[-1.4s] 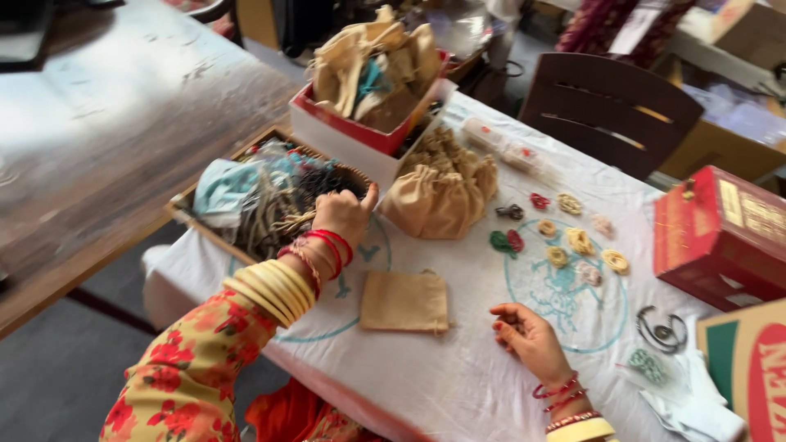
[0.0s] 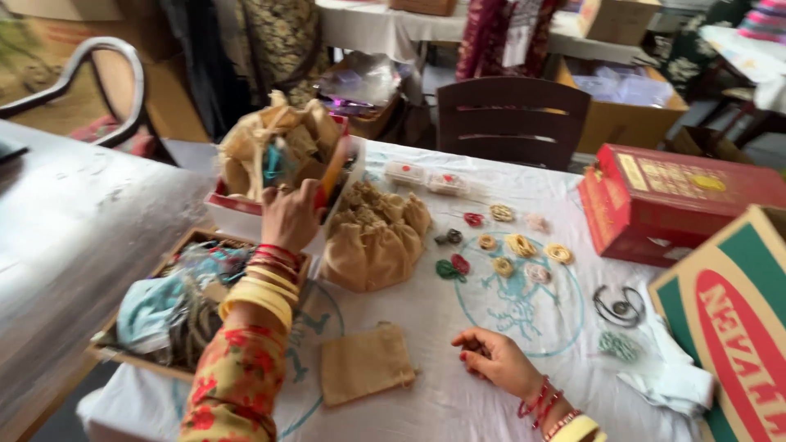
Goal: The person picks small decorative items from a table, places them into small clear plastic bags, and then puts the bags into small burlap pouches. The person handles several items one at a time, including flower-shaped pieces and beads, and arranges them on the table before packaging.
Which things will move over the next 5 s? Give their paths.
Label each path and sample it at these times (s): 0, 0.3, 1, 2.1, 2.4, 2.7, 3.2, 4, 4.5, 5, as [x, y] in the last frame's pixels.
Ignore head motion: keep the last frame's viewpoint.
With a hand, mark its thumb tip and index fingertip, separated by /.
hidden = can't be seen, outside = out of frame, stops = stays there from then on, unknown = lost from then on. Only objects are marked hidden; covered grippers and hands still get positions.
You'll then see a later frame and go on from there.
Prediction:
red and yellow cardboard box: [282, 172] [270, 156] [231, 298] [238, 297] stops
pile of empty burlap pouches: [276, 145] [248, 143] [225, 272] [243, 264] [246, 255] [250, 243] [223, 253] [229, 291] stops
bunch of small clear plastic bags: hidden hidden hidden hidden hidden hidden [375, 260] [445, 316] [416, 321] [416, 321]
left hand: [325, 203]/[319, 182] [285, 195]/[283, 192] [289, 359]/[255, 346] [221, 268]/[231, 223] [211, 251]/[221, 221] [218, 253]/[226, 231] [287, 295]/[276, 236] [453, 331]/[459, 306] [412, 319]/[415, 291] [454, 344]/[453, 333]
right hand: [464, 353]/[456, 344] [465, 354]/[456, 345] [475, 351]/[464, 341] [268, 345]/[233, 355] [241, 349]/[214, 345] [256, 323]/[233, 322] [401, 259]/[398, 243] [484, 309]/[480, 302] [452, 395]/[447, 367] outside/[358, 427]

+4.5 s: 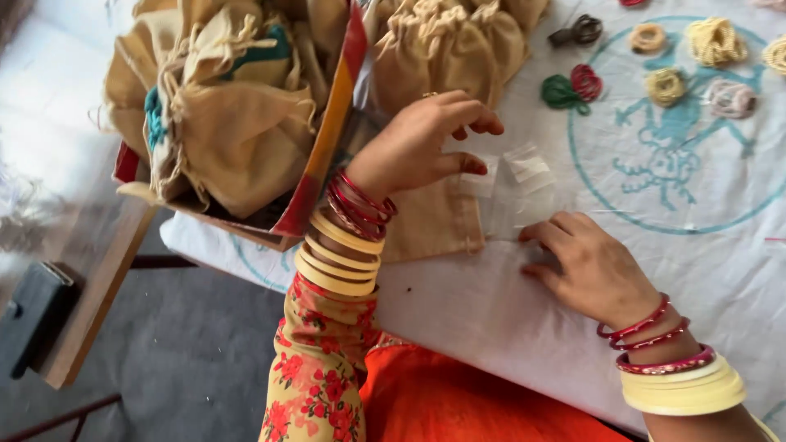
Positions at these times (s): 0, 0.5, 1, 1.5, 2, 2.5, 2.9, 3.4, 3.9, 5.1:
small clear zip bag: [528, 211] [535, 224] hidden hidden hidden [549, 124] outside outside outside outside
left hand: [485, 171]/[497, 127] [546, 208]/[547, 193] [552, 218]/[552, 210] [551, 209]/[545, 193] [541, 158]/[543, 155] [562, 118]/[562, 108] outside outside outside outside
right hand: [527, 271]/[526, 237] [415, 311]/[401, 288] [510, 262]/[515, 242] [499, 246]/[522, 206] [381, 195]/[376, 171] outside outside outside outside outside

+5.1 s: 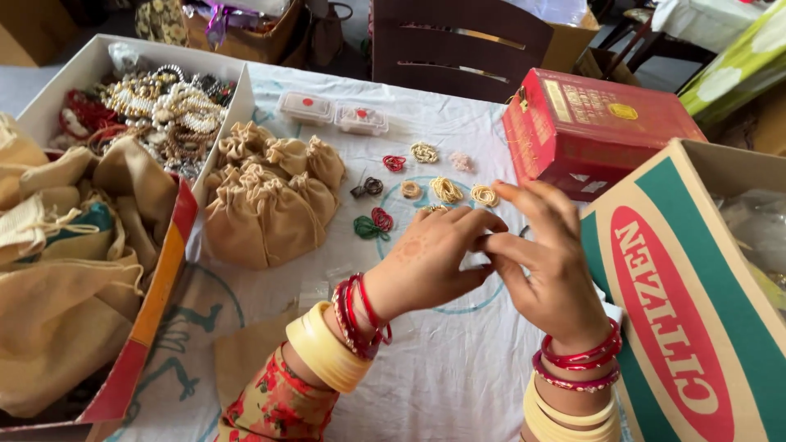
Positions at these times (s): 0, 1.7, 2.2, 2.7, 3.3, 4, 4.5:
small clear zip bag: [481, 249] hidden [468, 259] [478, 257] [488, 269] [483, 258] [497, 246]
pale lilac bead strand: hidden [459, 219] [541, 240] [571, 243] [537, 256] [510, 253] [515, 243]
right hand: [490, 250]/[485, 243] [462, 227]/[463, 220] [527, 241]/[529, 227] [561, 252]/[566, 233] [526, 258]/[529, 242] [493, 265]/[498, 244] [508, 249]/[509, 232]

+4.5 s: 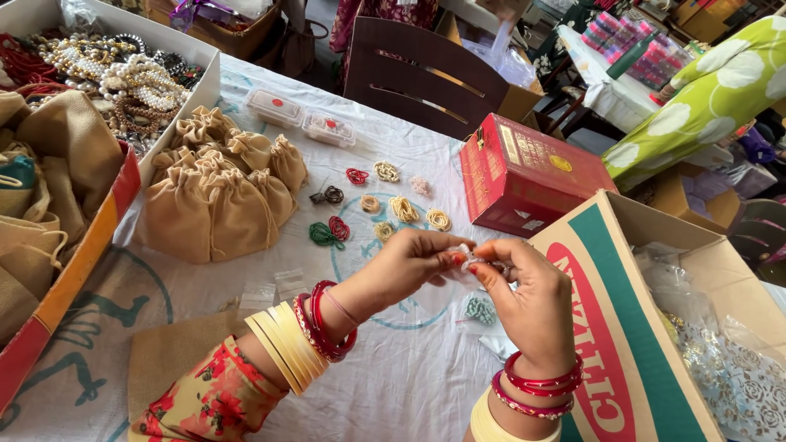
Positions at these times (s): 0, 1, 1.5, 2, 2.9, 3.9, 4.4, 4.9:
small clear zip bag: [462, 264] [458, 255] [446, 252] [432, 243] [439, 271] [458, 246] [435, 241] [442, 244]
pale lilac bead strand: [481, 262] [475, 252] [459, 251] [443, 244] [451, 262] [475, 234] [463, 243] [455, 245]
left hand: [458, 258]/[472, 247] [471, 271]/[468, 254] [462, 275]/[453, 254] [442, 253]/[441, 243] [439, 293]/[447, 279] [453, 269]/[452, 213] [443, 258]/[453, 193] [444, 257]/[449, 157]
right hand: [475, 266]/[478, 250] [488, 256]/[487, 231] [475, 253]/[471, 243] [450, 260]/[446, 234] [449, 275]/[442, 259] [465, 238]/[464, 211] [455, 252]/[452, 240] [448, 254]/[439, 233]

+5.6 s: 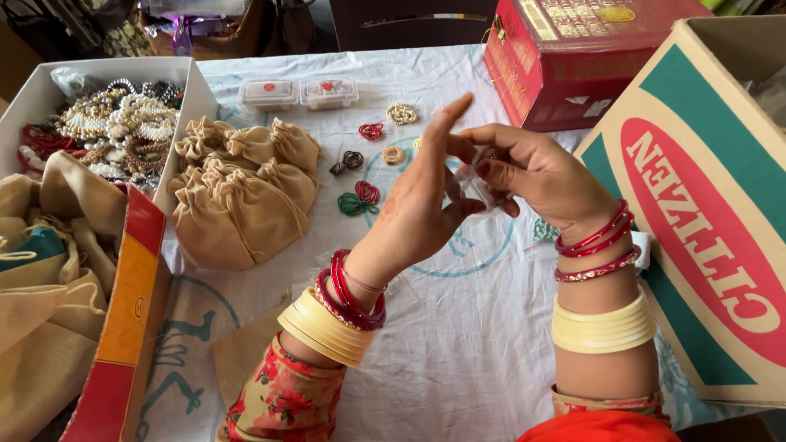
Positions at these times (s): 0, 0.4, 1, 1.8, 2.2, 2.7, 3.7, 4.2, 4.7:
small clear zip bag: [474, 184] [454, 176] [467, 187] [487, 173] [477, 172] [465, 170] [430, 275] [432, 273] [432, 265]
pale lilac bead strand: [479, 176] [485, 175] [494, 173] [498, 162] [483, 159] [468, 166] [431, 274] [435, 267] [440, 259]
left hand: [479, 208]/[456, 96] [463, 188]/[439, 129] [451, 171]/[436, 127] [478, 170]/[457, 122] [483, 182]/[452, 111] [474, 169]/[447, 114] [437, 275]/[431, 237] [443, 273]/[435, 239] [445, 267]/[416, 228]
right hand: [480, 164]/[456, 134] [471, 172]/[467, 160] [477, 182]/[459, 157] [501, 157]/[489, 146] [488, 164]/[495, 116] [468, 182]/[468, 146] [436, 285]/[434, 276] [436, 272]/[425, 271] [443, 259]/[441, 237]

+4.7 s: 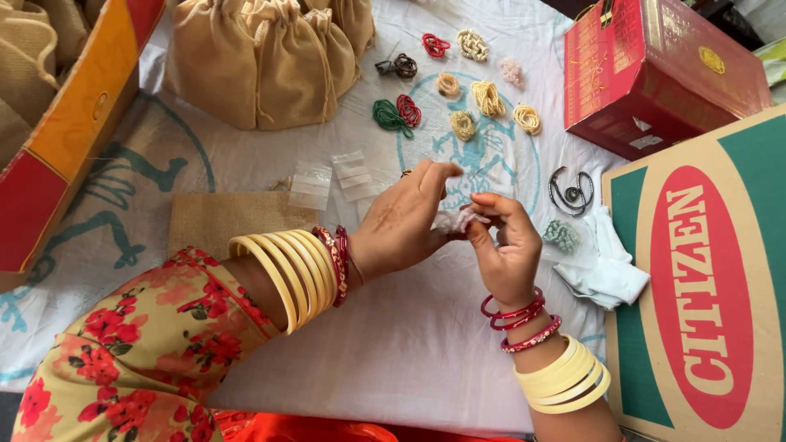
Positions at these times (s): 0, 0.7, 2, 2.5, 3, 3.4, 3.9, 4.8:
small clear zip bag: [451, 222] [461, 226] [456, 217] [456, 206] [451, 209] [455, 209] [457, 209] [450, 221]
pale lilac bead strand: [463, 220] [465, 226] [456, 216] [455, 206] [448, 210] [448, 213] [448, 218] [447, 226]
left hand: [464, 231]/[461, 174] [464, 239]/[451, 220] [452, 226]/[469, 199] [458, 217]/[471, 186] [455, 218]/[469, 181] [458, 222]/[478, 186] [454, 202]/[459, 190] [452, 207]/[444, 199]
right hand: [465, 221]/[473, 197] [472, 228]/[475, 219] [476, 235]/[484, 203] [459, 227]/[475, 210] [458, 225]/[467, 210] [448, 232]/[462, 221] [465, 216]/[480, 206] [462, 212]/[460, 210]

